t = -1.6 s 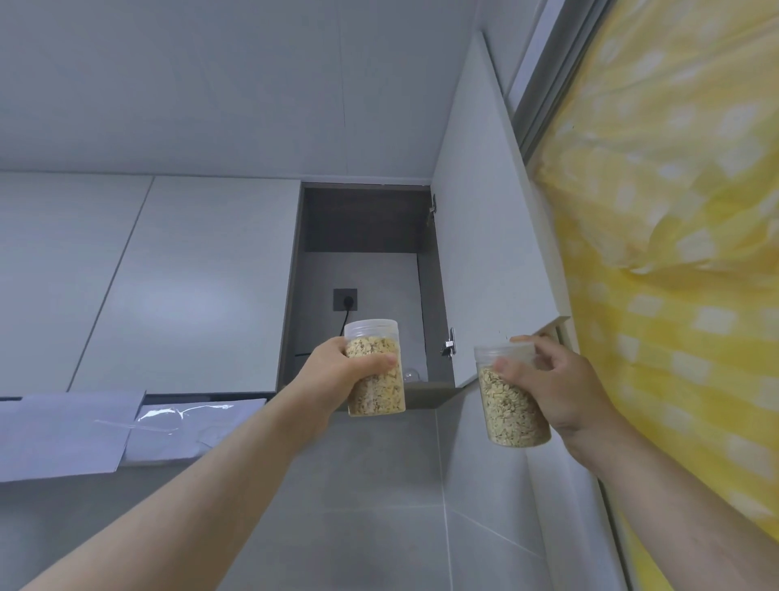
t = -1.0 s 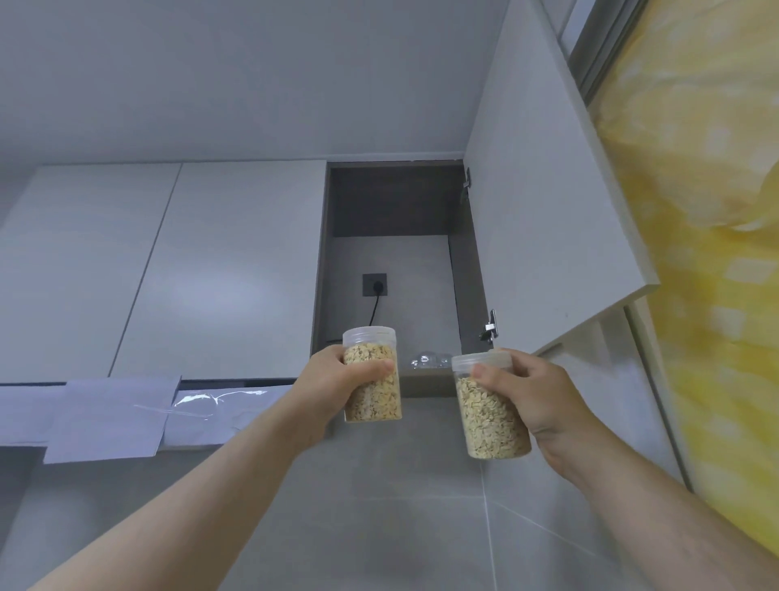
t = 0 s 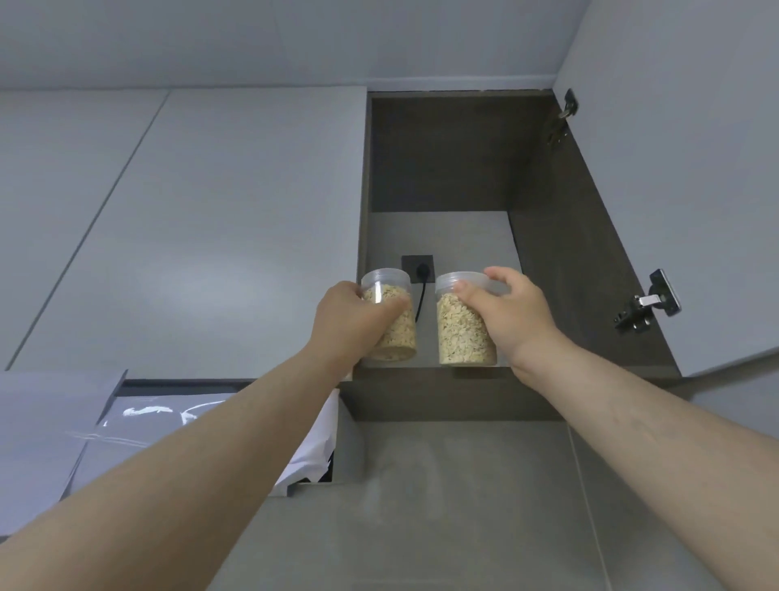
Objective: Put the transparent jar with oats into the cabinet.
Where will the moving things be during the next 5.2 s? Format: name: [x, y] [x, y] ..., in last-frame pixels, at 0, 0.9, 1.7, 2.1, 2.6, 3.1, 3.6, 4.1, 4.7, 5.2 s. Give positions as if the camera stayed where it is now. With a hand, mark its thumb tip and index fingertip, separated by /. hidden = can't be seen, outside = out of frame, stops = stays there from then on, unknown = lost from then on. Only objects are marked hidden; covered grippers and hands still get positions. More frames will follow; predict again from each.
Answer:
transparent jar of oats: [388, 316] [411, 333] [390, 334] stops
transparent jar of oats: [465, 319] [473, 331] [447, 334] [437, 335] stops
left hand: [404, 291]/[378, 286] [427, 312]/[405, 301] [410, 312]/[403, 286] [408, 317]/[401, 292] [404, 307]/[399, 277] [411, 364]/[421, 346] outside outside unknown
right hand: [458, 278]/[479, 265] [473, 330]/[460, 304] [451, 348]/[451, 291] [441, 347]/[444, 290] [441, 343]/[449, 290] [498, 407]/[484, 386] outside outside unknown

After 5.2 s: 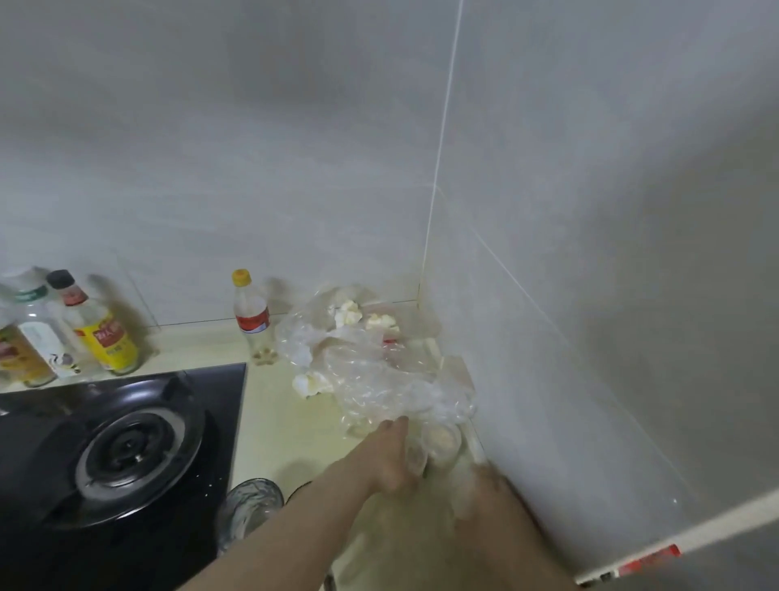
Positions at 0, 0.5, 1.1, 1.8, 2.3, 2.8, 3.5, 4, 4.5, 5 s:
transparent jar of oats: [409, 461] [410, 448] [365, 461] hidden hidden hidden hidden hidden hidden hidden
left hand: [422, 472]/[406, 418] [423, 468]/[413, 427] [367, 453]/[354, 388] unknown
right hand: [465, 507]/[468, 500] [461, 512]/[474, 460] [462, 505]/[479, 428] unknown

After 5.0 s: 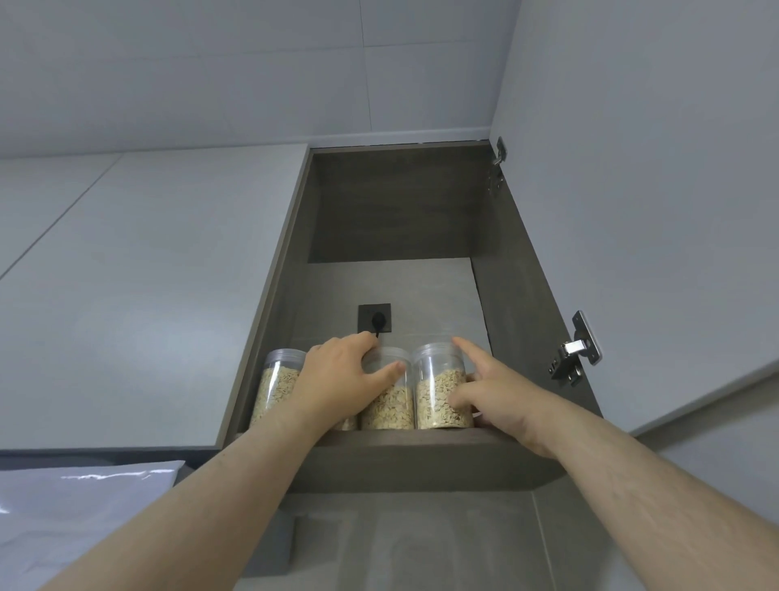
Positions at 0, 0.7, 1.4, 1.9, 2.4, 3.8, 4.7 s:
left hand: [402, 360]/[379, 358] [409, 365]/[384, 340] [399, 541]/[404, 474] outside unknown
right hand: [452, 407]/[443, 334] [443, 388]/[451, 332] [450, 568]/[433, 497] unknown

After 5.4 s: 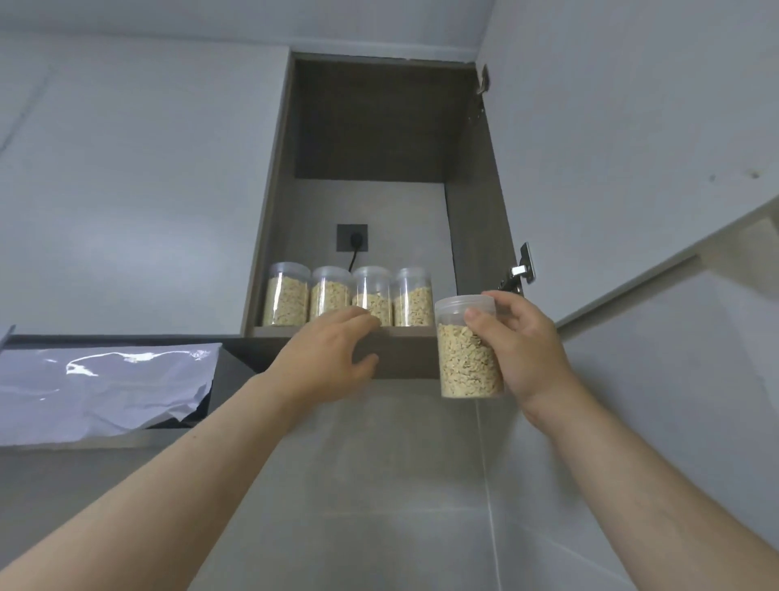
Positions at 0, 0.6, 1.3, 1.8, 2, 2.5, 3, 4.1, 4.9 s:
transparent jar of oats: [469, 347] [471, 285] [462, 289] [455, 294] stops
light gray cabinet door: [621, 134] [621, 134] [621, 134] [621, 134] [621, 134] [621, 134] [621, 134] [621, 134] outside
left hand: [377, 354]/[381, 320] [383, 337]/[376, 334] [382, 335]/[378, 332] [383, 335]/[378, 331] [382, 335]/[378, 329] [382, 337]/[378, 329] [382, 337]/[377, 334] [430, 334]/[440, 286] [371, 211]/[390, 199]
right hand: [465, 312]/[474, 299] [474, 250]/[486, 232] [458, 288]/[479, 251] [452, 302]/[465, 255] [453, 305]/[460, 262] [453, 306]/[461, 265] [460, 345]/[477, 315] outside [657, 149]/[667, 33]

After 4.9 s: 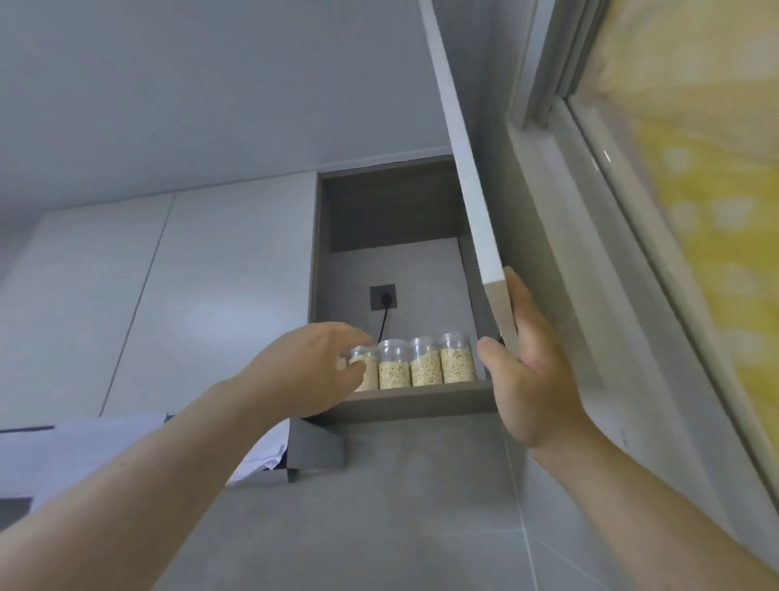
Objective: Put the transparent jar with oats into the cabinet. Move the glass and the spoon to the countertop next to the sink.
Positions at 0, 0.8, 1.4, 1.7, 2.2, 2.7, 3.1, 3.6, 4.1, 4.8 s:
light gray cabinet door: [470, 183] [397, 269] [386, 287] [388, 291] [391, 290] [393, 293] [397, 293] [397, 285] stops
left hand: [360, 356]/[374, 338] [310, 354]/[316, 310] [297, 378]/[306, 341] [300, 383]/[310, 350] [302, 388]/[314, 354] [302, 390]/[316, 366] [305, 390]/[319, 368] [315, 397]/[326, 383] [331, 494]/[336, 494] outside
right hand: [482, 333]/[489, 265] [392, 365]/[396, 331] [386, 377]/[394, 340] [386, 382]/[394, 346] [395, 387]/[397, 353] [398, 388]/[398, 357] [399, 390]/[400, 360] [408, 406]/[403, 382] [413, 496]/[406, 494] outside

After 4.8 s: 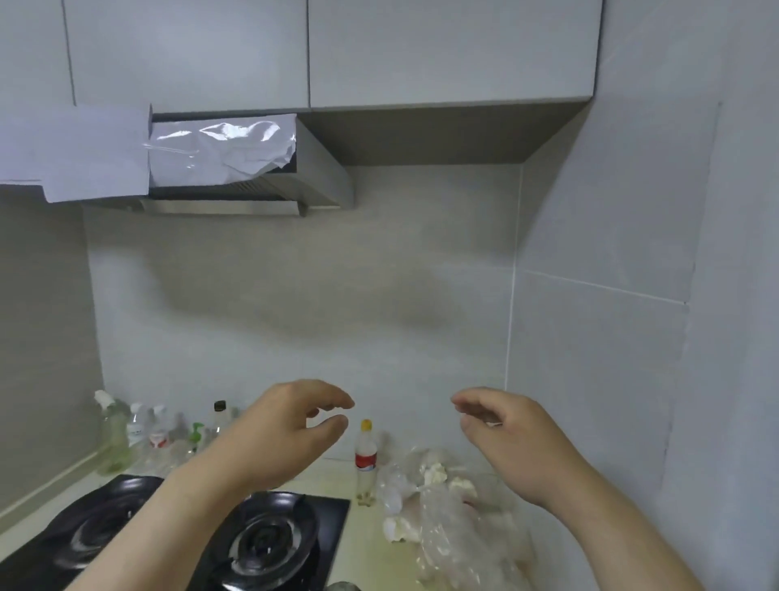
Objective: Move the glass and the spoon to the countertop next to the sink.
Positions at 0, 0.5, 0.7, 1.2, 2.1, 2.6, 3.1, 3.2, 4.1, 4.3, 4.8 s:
left hand: [343, 412]/[359, 400] outside/[326, 577] outside outside outside outside outside outside outside outside outside
right hand: [463, 415]/[446, 396] outside/[409, 582] outside outside outside outside outside outside outside outside outside

